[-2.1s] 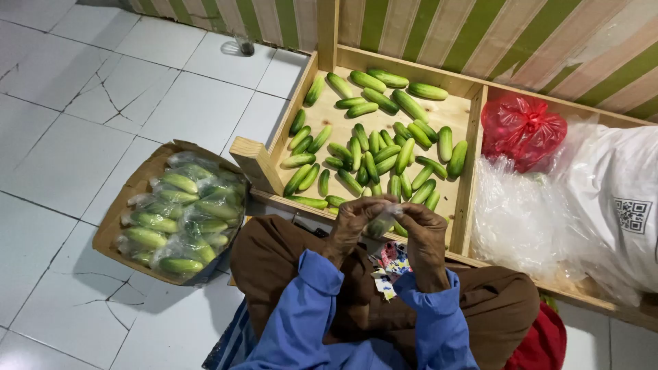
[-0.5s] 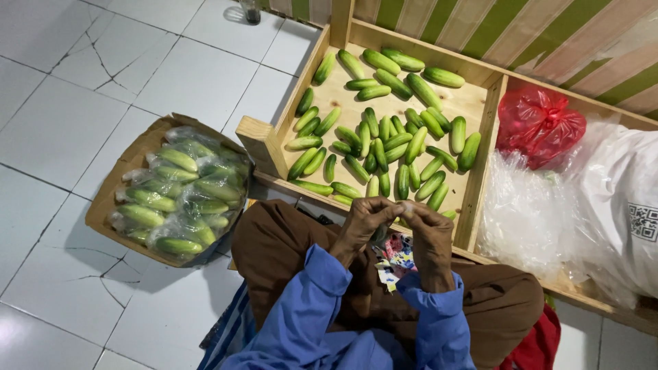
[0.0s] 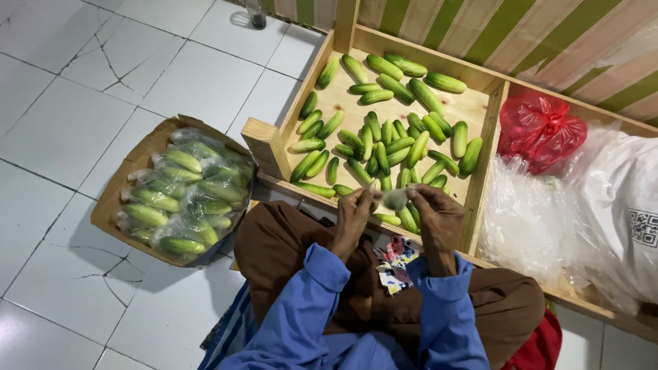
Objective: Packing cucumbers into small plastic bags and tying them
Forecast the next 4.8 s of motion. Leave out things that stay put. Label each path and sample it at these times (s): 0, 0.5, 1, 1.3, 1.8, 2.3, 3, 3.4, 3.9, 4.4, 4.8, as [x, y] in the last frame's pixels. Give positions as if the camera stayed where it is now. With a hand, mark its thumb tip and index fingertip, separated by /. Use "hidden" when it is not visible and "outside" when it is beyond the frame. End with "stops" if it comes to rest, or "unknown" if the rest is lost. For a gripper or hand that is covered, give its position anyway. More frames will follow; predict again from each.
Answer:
cucumber in small clear bag: [395, 199] [377, 210] [382, 194] [378, 192] [378, 193] [375, 193] [372, 197] stops
left hand: [375, 185]/[382, 196] [382, 224]/[380, 224] [380, 214]/[385, 213] [374, 207]/[382, 207] [375, 205]/[380, 201] [369, 204]/[366, 199] [361, 211]/[361, 206] [355, 210]/[357, 210] [356, 210]/[359, 213] [354, 211]/[355, 215] [358, 210]/[357, 208]
right hand: [407, 192]/[411, 187] [383, 239]/[383, 238] [379, 226]/[384, 221] [385, 217]/[381, 215] [382, 203]/[394, 196] [373, 212]/[374, 201] [369, 215]/[368, 213] [366, 213]/[365, 207] [363, 206]/[364, 209] [357, 211]/[354, 205] [357, 212]/[359, 209]

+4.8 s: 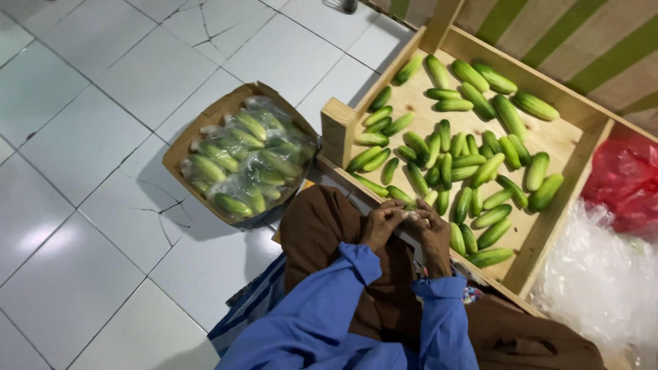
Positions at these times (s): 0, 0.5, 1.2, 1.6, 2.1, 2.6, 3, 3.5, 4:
cucumber in small clear bag: [424, 203] [420, 204] [334, 207] [264, 206] [284, 150] [300, 134] stops
left hand: [408, 215]/[407, 213] [410, 218]/[409, 213] [311, 201]/[317, 200] [242, 206]/[249, 204] [262, 133]/[265, 136] [283, 121]/[284, 125] [279, 122]/[277, 124] [277, 122]/[279, 123] [274, 126]/[280, 124]
right hand: [408, 216]/[411, 215] [411, 215]/[412, 215] [340, 229]/[356, 188] [290, 218]/[288, 203] [282, 185]/[302, 156] [281, 180]/[296, 171] [281, 176]/[298, 165] [284, 174]/[296, 166] [287, 175]/[301, 161]

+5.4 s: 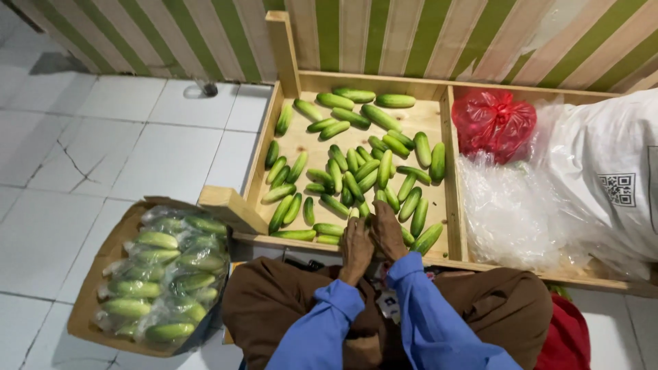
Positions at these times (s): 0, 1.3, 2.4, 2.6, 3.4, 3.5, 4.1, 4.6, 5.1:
colorful patterned cloth: [388, 298] [388, 298] [388, 298] [413, 285] [405, 271] [384, 276] [366, 274] [362, 286] [399, 244]
pale green cucumber: hidden hidden [367, 243] [368, 236] [350, 248] [354, 253] [378, 244] [368, 245] [386, 246]
left hand: [365, 229]/[366, 219] [366, 239]/[360, 216] [374, 221]/[369, 220] [371, 220]/[358, 217] [346, 231]/[343, 224] [352, 236]/[349, 229] [369, 251]/[372, 243] [380, 251]/[385, 246] [386, 269]/[378, 243]
right hand: [373, 216]/[372, 202] [365, 207]/[362, 196] [372, 259]/[373, 236] [366, 280]/[380, 272] [405, 282]/[416, 258] [384, 289]/[391, 268] [371, 290]/[377, 263] [366, 304]/[365, 274] [399, 246]/[386, 257]

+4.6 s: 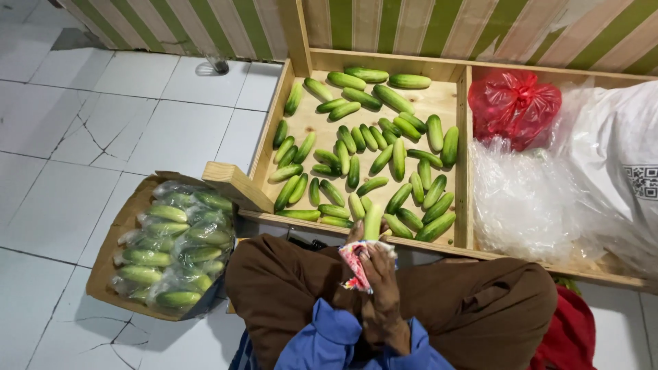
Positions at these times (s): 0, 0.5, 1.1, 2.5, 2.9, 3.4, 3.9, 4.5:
colorful patterned cloth: [362, 264] [404, 226] [404, 253] [398, 262] stops
pale green cucumber: [372, 225] [390, 227] [392, 232] [399, 224] [448, 200] [464, 183] [410, 178] [376, 193]
small clear plastic bag: hidden hidden hidden hidden hidden [471, 151] [438, 166] [412, 183]
left hand: [383, 232]/[390, 227] [388, 249]/[382, 223] [387, 227]/[401, 236] [397, 212]/[398, 220] [448, 187]/[450, 196] [462, 171]/[471, 180] [404, 170]/[421, 179] [364, 181]/[383, 184]
right hand: [364, 282]/[365, 253] [405, 228]/[391, 239] [399, 257]/[395, 255] [468, 218]/[475, 204] [493, 209]/[496, 209] [498, 202]/[495, 195] [471, 203]/[463, 195] [449, 215]/[439, 201]

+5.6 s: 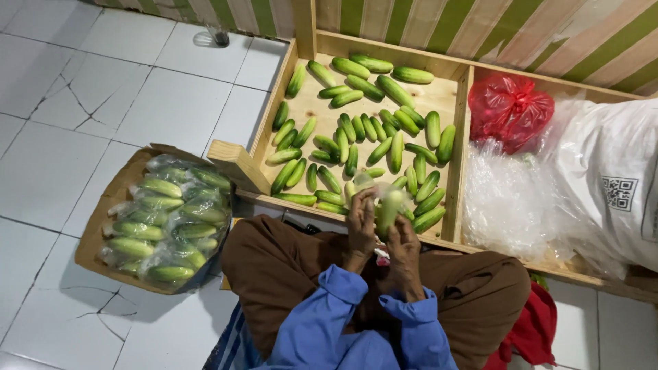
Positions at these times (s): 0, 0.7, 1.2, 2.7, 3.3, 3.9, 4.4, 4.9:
pale green cucumber: [389, 211] [408, 214] [423, 215] [436, 215] [400, 241] [395, 225] [374, 206] [373, 209]
small clear plastic bag: [376, 191] [369, 186] [359, 213] [389, 209] [382, 210] [383, 201] [374, 206] [375, 212]
left hand: [370, 201]/[373, 190] [373, 206]/[365, 195] [387, 232]/[381, 214] [373, 207]/[375, 203] [386, 217]/[390, 214] [384, 230]/[393, 225] [378, 222]/[384, 219] [375, 221]/[376, 220]
right hand: [393, 225]/[393, 213] [383, 221]/[400, 218] [397, 213]/[410, 218] [422, 243]/[428, 240] [401, 249]/[418, 215] [399, 233]/[403, 232] [385, 231]/[393, 214] [396, 234]/[394, 225]

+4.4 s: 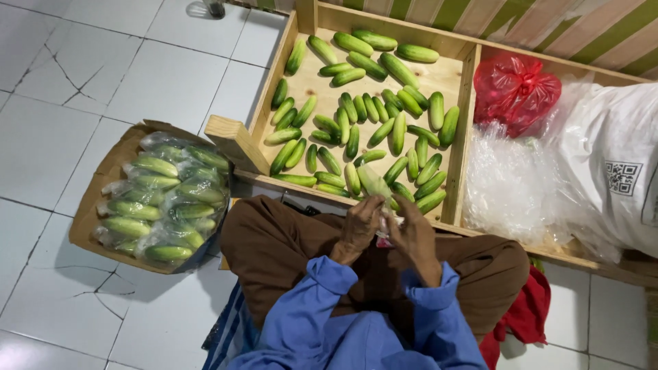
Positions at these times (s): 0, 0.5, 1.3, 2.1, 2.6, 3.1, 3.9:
pale green cucumber: [375, 188] [375, 191] [383, 199] [404, 197] [401, 196] [406, 199] [394, 214]
small clear plastic bag: [375, 188] [376, 194] [384, 205] [405, 197] [402, 195] [406, 197] [395, 210]
left hand: [379, 204]/[386, 201] [377, 203]/[378, 202] [381, 216]/[382, 208] [392, 181]/[395, 184] [390, 183]/[392, 183] [401, 183]/[400, 178] [411, 200]/[399, 186]
right hand: [387, 213]/[395, 196] [397, 217]/[395, 208] [405, 226]/[399, 216] [434, 192]/[431, 189] [424, 191]/[425, 186] [425, 185]/[429, 183] [406, 203]/[411, 196]

